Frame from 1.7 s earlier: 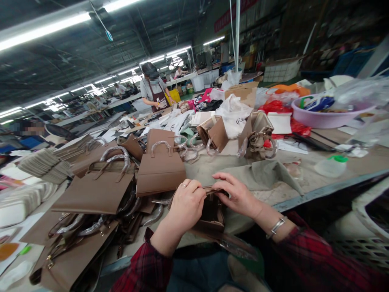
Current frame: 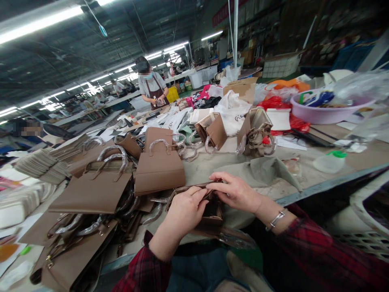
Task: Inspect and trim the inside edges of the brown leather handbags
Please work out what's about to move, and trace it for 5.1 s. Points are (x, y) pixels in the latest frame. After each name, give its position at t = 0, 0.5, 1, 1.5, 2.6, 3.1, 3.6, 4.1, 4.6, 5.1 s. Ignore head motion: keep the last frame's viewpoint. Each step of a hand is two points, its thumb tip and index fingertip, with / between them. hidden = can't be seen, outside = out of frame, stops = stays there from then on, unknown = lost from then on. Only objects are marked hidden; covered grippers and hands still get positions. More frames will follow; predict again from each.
brown leather handbag: (206, 211) (206, 211) (208, 211) (208, 211) (208, 213) (207, 213) (201, 211) (199, 214) (197, 215) (203, 220)
left hand: (205, 201)/(209, 191) (204, 202)/(209, 192) (206, 199)/(209, 197) (203, 194)/(204, 197) (201, 188)/(200, 193) (199, 188)/(200, 191) (192, 190)/(192, 194) (190, 187)/(189, 193) (186, 193)/(185, 197) (187, 189)/(185, 195)
right hand: (220, 191)/(208, 188) (219, 193)/(208, 192) (220, 193)/(209, 193) (215, 194)/(213, 196) (214, 189)/(212, 188) (207, 190)/(206, 181) (204, 185)/(210, 190) (204, 187)/(208, 191) (201, 188)/(208, 192) (203, 198)/(211, 196)

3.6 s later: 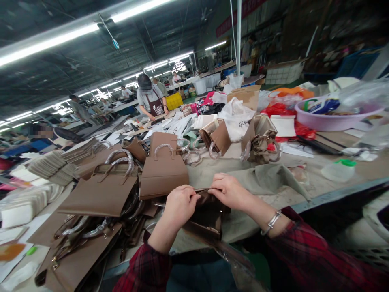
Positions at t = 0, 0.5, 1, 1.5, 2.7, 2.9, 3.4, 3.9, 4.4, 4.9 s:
brown leather handbag: (205, 217) (203, 220) (202, 221) (208, 226) (210, 231) (211, 226) (212, 225) (203, 232) (208, 232) (210, 230)
left hand: (197, 195)/(196, 199) (195, 192)/(193, 198) (191, 198)/(190, 203) (192, 194)/(190, 200) (184, 202)/(192, 192) (189, 199)/(193, 194) (190, 193)/(191, 194) (181, 202)/(185, 194) (186, 199)/(191, 197) (187, 196)/(188, 197)
right hand: (208, 190)/(214, 195) (209, 193)/(213, 196) (205, 194)/(213, 198) (208, 203)/(216, 202) (204, 194)/(210, 199) (203, 193)/(209, 198) (197, 191)/(204, 195) (201, 192)/(207, 197) (201, 194)/(206, 198) (195, 191)/(201, 195)

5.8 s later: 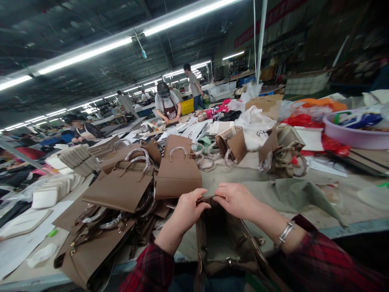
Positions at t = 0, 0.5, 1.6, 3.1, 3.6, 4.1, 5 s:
brown leather handbag: (226, 241) (230, 241) (226, 242) hidden (183, 274) (190, 266) (155, 289)
left hand: (208, 202)/(209, 194) (210, 199)/(211, 201) (204, 196)/(209, 192) unknown
right hand: (216, 195)/(221, 200) (216, 196)/(220, 201) (211, 198)/(211, 200) (229, 212)/(219, 205) (186, 207)/(176, 204) (207, 203)/(193, 202) (208, 239)/(202, 205)

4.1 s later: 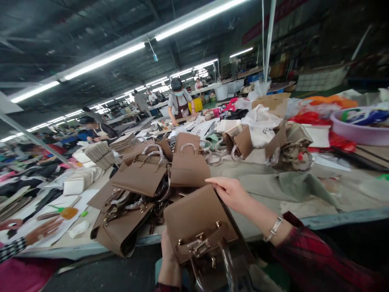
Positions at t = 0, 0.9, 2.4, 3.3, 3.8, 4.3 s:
brown leather handbag: (202, 231) (181, 233) (181, 236) (185, 239) (186, 237) (185, 235)
left hand: (177, 219)/(177, 222) (152, 250)/(157, 233) (156, 261)/(157, 243) (158, 258)/(162, 241) (158, 251)/(163, 235) unknown
right hand: (215, 184)/(204, 184) (217, 204)/(212, 184) (210, 211)/(200, 205) (208, 210)/(206, 210) (207, 211)/(204, 209) (214, 200)/(209, 204)

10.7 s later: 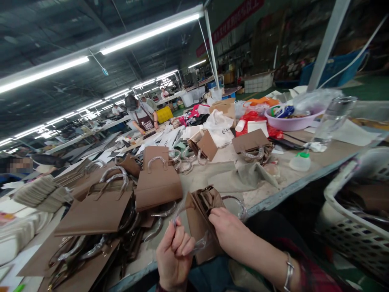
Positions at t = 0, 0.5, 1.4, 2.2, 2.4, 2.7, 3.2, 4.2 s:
brown leather handbag: (204, 221) (172, 240) (196, 256) (189, 200) (193, 211) (192, 212) (190, 212) (190, 209)
left hand: (174, 223)/(177, 224) (134, 253)/(136, 261) (107, 268)/(108, 264) (166, 233)/(168, 232) (169, 248)/(168, 239) (173, 239)/(167, 221) (170, 229)/(175, 224) (175, 211)/(173, 199)
right hand: (217, 221)/(212, 228) (196, 226)/(190, 223) (240, 186)/(235, 179) (221, 246)/(205, 241) (229, 255)/(216, 249) (224, 257)/(211, 249) (193, 220)/(195, 220) (187, 197)/(186, 195)

